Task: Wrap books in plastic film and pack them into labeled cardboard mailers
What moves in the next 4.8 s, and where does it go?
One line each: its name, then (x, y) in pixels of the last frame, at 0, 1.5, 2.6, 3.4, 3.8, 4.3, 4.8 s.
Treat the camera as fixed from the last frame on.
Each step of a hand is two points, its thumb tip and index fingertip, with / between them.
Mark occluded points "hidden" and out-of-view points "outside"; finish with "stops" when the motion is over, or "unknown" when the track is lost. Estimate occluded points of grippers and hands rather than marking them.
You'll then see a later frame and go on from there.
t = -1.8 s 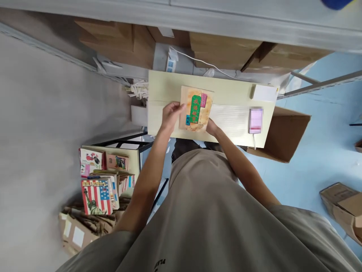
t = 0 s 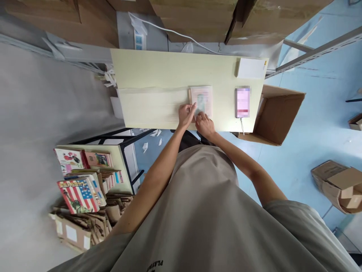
small orange book with green title: (201, 103) (201, 100) (180, 105) stops
translucent white wrapping film: (201, 102) (201, 99) (180, 104) stops
yellow and black utility knife: outside outside outside outside outside outside (184, 103)
left hand: (194, 104)/(193, 108) (205, 121)/(206, 108) unknown
right hand: (198, 122)/(195, 121) (203, 100)/(207, 96) (178, 94)/(177, 85) (179, 88)/(182, 72) outside outside (183, 108)/(187, 98)

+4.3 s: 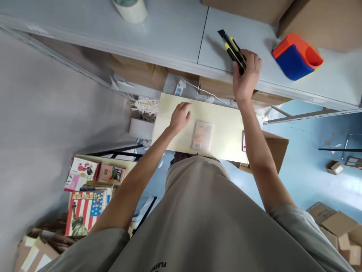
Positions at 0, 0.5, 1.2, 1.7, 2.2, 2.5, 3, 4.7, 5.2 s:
yellow and black utility knife: (233, 51) (208, 136) (197, 130) (194, 137) (199, 153) (234, 105) (243, 48) (253, 51) (253, 51)
crumpled film scrap: (210, 100) (210, 100) (210, 100) (210, 100) (210, 100) (210, 100) hidden hidden (186, 99)
left hand: (190, 113)/(193, 106) (193, 136)/(196, 128) (187, 132)/(194, 126) (186, 134)/(194, 127) (186, 133)/(194, 126) (197, 125)/(200, 113) (249, 65)/(261, 36) (207, 105)/(209, 104) (184, 107)/(187, 98)
right hand: (237, 60)/(233, 58) (207, 139)/(210, 132) (195, 133)/(199, 126) (194, 143)/(195, 136) (199, 157)/(199, 151) (228, 113)/(236, 100) (249, 45)/(250, 40) unknown

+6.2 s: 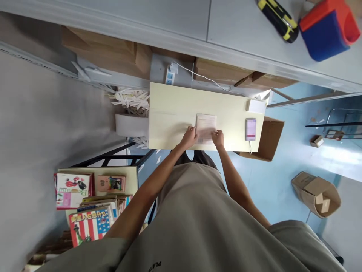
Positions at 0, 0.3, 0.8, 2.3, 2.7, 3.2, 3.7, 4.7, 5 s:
small orange book with green title: (206, 129) (206, 129) (229, 132) (225, 130) (206, 122) (174, 110) (165, 105) (167, 106) (167, 106)
translucent white wrapping film: (206, 128) (206, 129) (229, 131) (225, 128) (206, 120) (174, 108) (165, 104) (168, 105) (168, 105)
left hand: (196, 135)/(198, 129) (195, 136)/(195, 126) (214, 130)/(203, 124) (206, 137)/(207, 128) (190, 127)/(183, 108) (170, 115)/(169, 113) (162, 100)/(161, 97) outside/(122, 268) outside
right hand: (211, 131)/(214, 129) (210, 130)/(215, 129) (230, 129)/(236, 131) (245, 128)/(229, 129) (226, 123)/(217, 128) (164, 124)/(165, 118) (179, 137)/(183, 130) (142, 263)/(139, 235) outside/(122, 271)

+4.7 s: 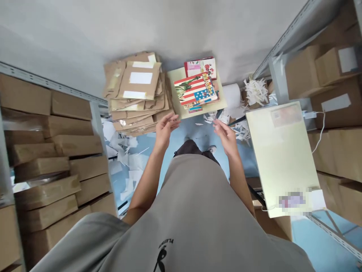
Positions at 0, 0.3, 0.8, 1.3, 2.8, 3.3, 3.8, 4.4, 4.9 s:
cardboard mailer with white labels: (135, 80) (135, 80) (130, 82) (124, 73) (298, 168) (304, 166) (309, 168) (316, 170) (313, 169)
left hand: (175, 119)/(174, 114) (137, 114)/(138, 111) (111, 97)/(108, 94) (92, 91)/(91, 85) (283, 144)/(279, 138) (285, 147)/(292, 148) (301, 149)/(289, 147) (302, 152)/(293, 147) (296, 154)/(298, 148)
right hand: (216, 126)/(212, 119) (172, 117)/(175, 114) (154, 92)/(158, 94) unknown

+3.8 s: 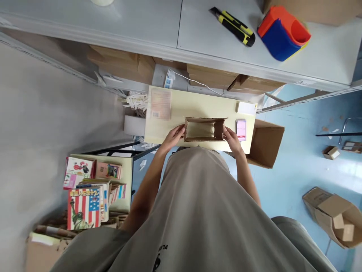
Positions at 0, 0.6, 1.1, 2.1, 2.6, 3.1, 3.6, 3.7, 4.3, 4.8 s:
cardboard mailer with white labels: (205, 129) (207, 125) (206, 126) (206, 125) (205, 124) (205, 124) (199, 121) stops
orange and blue tape dispenser: (284, 33) (284, 33) (284, 33) (284, 33) (284, 33) (284, 33) (276, 36) (274, 33) (234, 109) (207, 126)
left hand: (185, 128)/(186, 125) (191, 124)/(187, 124) (192, 128)/(189, 120) (194, 126)/(192, 120) (192, 119)/(191, 118) (192, 118)/(189, 118) (252, 71)/(249, 67) (272, 55)/(270, 50) (227, 126)/(222, 121) (189, 131)/(186, 118)
right hand: (225, 128)/(219, 127) (229, 127)/(226, 128) (223, 126)/(224, 126) (223, 125)/(222, 122) (223, 123)/(221, 122) (223, 124)/(221, 122) (276, 49)/(278, 43) (278, 28)/(277, 32) (230, 121)/(229, 112) (199, 136)/(206, 128)

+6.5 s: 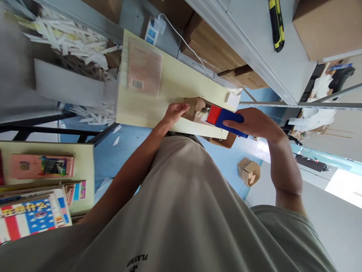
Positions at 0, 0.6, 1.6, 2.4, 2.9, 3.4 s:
cardboard mailer with white labels: (197, 110) (199, 109) (207, 115) (204, 117) (198, 118) (195, 116)
orange and blue tape dispenser: (225, 119) (220, 118) (218, 124) (219, 121) (228, 124) hidden
left hand: (193, 105)/(187, 109) (192, 105)/(188, 103) (200, 120)/(199, 115) (199, 117)/(192, 112) (191, 113)/(190, 114) (188, 112)/(188, 113)
right hand: (220, 122)/(237, 129) (216, 121)/(230, 126) (214, 128)/(228, 130) (214, 124)/(221, 121) (225, 128)/(228, 125) unknown

